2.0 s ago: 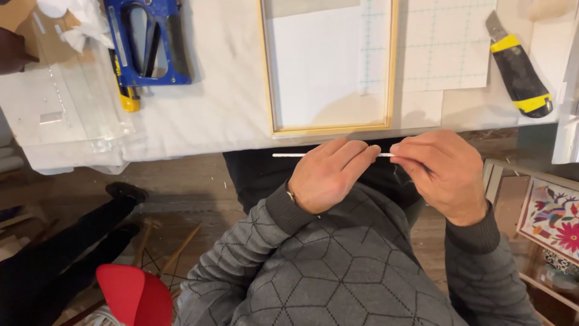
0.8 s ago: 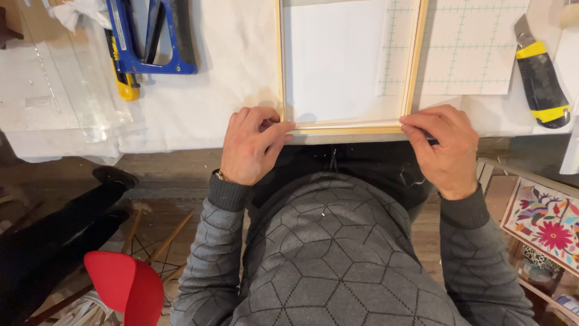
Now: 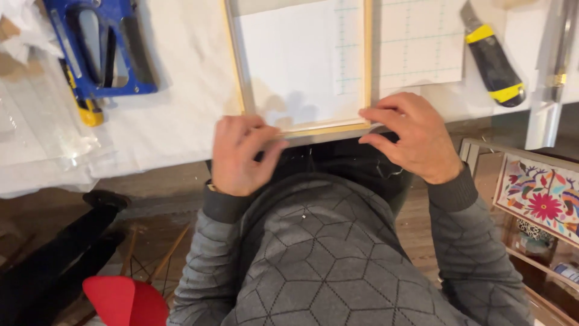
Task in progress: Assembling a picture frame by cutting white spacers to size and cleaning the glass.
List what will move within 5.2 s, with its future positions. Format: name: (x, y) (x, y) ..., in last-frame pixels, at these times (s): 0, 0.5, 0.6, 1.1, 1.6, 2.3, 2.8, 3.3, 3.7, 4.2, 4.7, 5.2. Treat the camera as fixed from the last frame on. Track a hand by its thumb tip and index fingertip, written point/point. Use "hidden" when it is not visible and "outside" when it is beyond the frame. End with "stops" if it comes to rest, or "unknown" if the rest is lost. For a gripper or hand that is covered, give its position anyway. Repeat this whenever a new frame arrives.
wooden picture frame with glass: (301, 54) (301, 54) (301, 54) (301, 54) (301, 54) (301, 54) (296, 40) (309, 54) (347, 73) (301, 46) (308, 33) (308, 38)
short white spacer strip: (318, 126) (308, 127) (308, 125) (305, 125) (306, 122) (309, 119) (307, 135) hidden hidden hidden hidden hidden
left hand: (284, 144)/(277, 131) (350, 134)/(355, 120) (354, 132)/(359, 120) (354, 131)/(356, 119) (353, 124)/(356, 113) (301, 95)/(300, 77) unknown
right hand: (364, 140)/(365, 113) (368, 132)/(365, 110) (365, 132)/(364, 109) (364, 130)/(363, 110) (399, 110)/(407, 88) (363, 144)/(367, 135) (321, 151)/(307, 146) (370, 157)/(371, 138) (442, 56)/(459, 38) unknown

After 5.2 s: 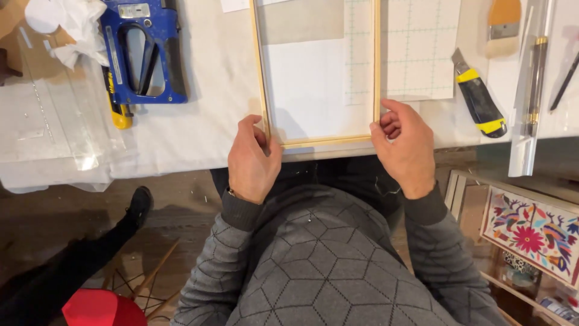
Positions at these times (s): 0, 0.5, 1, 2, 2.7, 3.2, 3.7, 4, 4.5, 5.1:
right hand: (372, 127)/(384, 101) (372, 126)/(382, 104) (554, 151)/(547, 154) (370, 125)/(379, 113) (373, 126)/(382, 115) (375, 123)/(383, 112) (378, 122)/(385, 110) (378, 122)/(385, 108) (377, 122)/(385, 110) (376, 124)/(382, 112)

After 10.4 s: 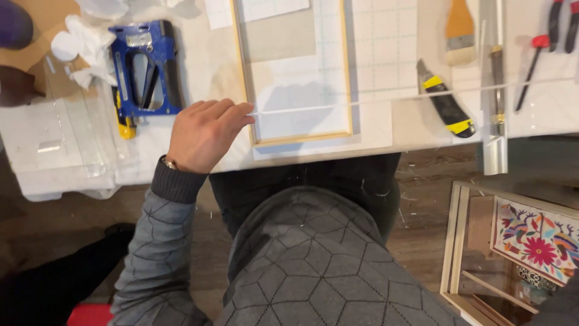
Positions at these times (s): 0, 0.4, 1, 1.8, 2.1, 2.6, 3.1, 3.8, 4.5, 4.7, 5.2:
long white spacer strip: (416, 96) (423, 106) (400, 104) (378, 113) (375, 114) (395, 114) (399, 109) stops
black and yellow utility knife: (446, 103) (446, 103) (446, 103) (446, 103) (446, 103) (446, 103) (436, 85) (368, 149) (345, 164) stops
left hand: (257, 122)/(251, 111) (278, 135)/(274, 128) (243, 145)/(232, 122) (255, 148)/(244, 123) (258, 147)/(247, 127) (336, 135)/(340, 118) (333, 131)/(336, 121) (331, 133)/(334, 122) (333, 128)/(333, 118) stops

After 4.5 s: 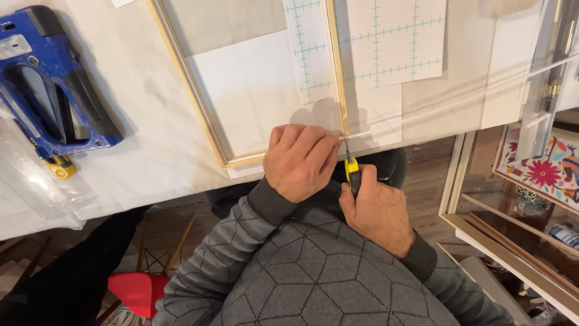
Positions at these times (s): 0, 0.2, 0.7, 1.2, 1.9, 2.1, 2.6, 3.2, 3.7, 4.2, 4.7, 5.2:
long white spacer strip: (421, 111) (421, 113) (422, 111) (418, 113) (419, 113) (422, 113) (430, 110) (426, 111) (423, 112) (425, 115) (499, 83) (499, 70)
black and yellow utility knife: (353, 174) (353, 175) (352, 173) (352, 174) (352, 173) (352, 173) (356, 173) (354, 172) (353, 172) (397, 162) (433, 110) (433, 85)
right hand: (343, 186)/(360, 173) (344, 186)/(360, 173) (343, 185)/(360, 175) (343, 185)/(361, 178) (343, 184)/(361, 175) (343, 184)/(361, 175) (344, 184)/(362, 179) (343, 183)/(361, 179) (343, 184)/(361, 179) (378, 161)/(389, 146) (406, 106)/(418, 101) (410, 87)/(425, 84)

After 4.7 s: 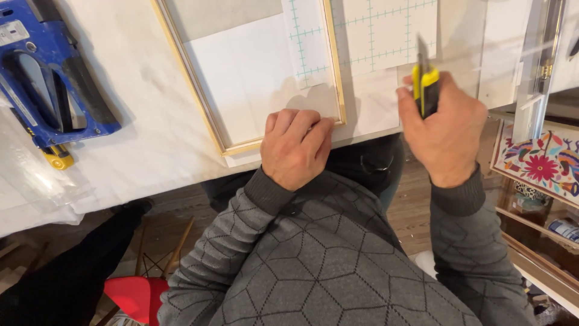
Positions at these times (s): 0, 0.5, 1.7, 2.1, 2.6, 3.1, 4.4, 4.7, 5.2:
long white spacer strip: (493, 62) (493, 49) (487, 52) stops
short white spacer piece: (282, 136) (286, 135) (284, 140) (277, 146) (282, 147) (297, 144) (302, 252) (300, 261) (305, 264)
black and yellow utility knife: (425, 86) (422, 62) (362, 86) (310, 100) (311, 110) (432, 111) (363, 257) (325, 276) (320, 275)
left hand: (327, 128)/(331, 117) (330, 129)/(332, 118) (196, 157)/(188, 147) (258, 161)/(245, 148) (270, 152)/(263, 142) (260, 156)/(250, 150) (302, 242)/(304, 229) (299, 251)/(302, 236) (303, 252)/(307, 242)
right hand: (401, 90)/(413, 85) (404, 70)/(419, 67) (358, 102)/(357, 70) (317, 99)/(292, 100) (320, 103)/(294, 100) (380, 140)/(388, 99) (334, 254)/(337, 239) (321, 276)/(325, 271) (318, 274)/(326, 277)

